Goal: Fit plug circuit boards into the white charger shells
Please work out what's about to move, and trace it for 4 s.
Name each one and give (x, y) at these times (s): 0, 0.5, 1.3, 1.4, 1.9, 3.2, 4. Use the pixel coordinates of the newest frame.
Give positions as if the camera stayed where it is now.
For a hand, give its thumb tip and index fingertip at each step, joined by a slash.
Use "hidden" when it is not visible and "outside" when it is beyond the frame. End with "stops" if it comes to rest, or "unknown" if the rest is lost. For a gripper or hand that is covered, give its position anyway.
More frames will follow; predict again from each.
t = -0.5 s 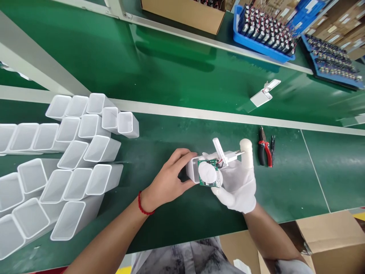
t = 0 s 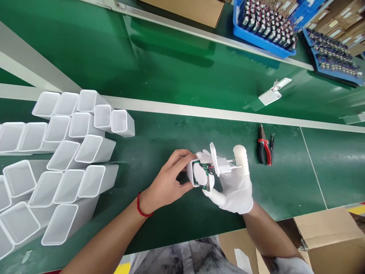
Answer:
white charger shell: (192, 174) (191, 175) (189, 173) (189, 176) (194, 177) (217, 161) (226, 117)
plug circuit board assembly with white cover: (210, 169) (206, 168) (192, 164) (192, 167) (193, 172) (217, 136) (234, 102)
left hand: (194, 178)/(200, 160) (192, 178)/(200, 160) (190, 172)/(196, 154) (190, 175)/(197, 155) (191, 179)/(196, 157) (190, 176)/(198, 162) (148, 152)/(147, 134)
right hand: (205, 189)/(230, 142) (200, 193)/(222, 141) (195, 179)/(185, 163) (193, 180)/(185, 165) (192, 180)/(185, 166) (220, 149)/(208, 144) (228, 113)/(231, 98)

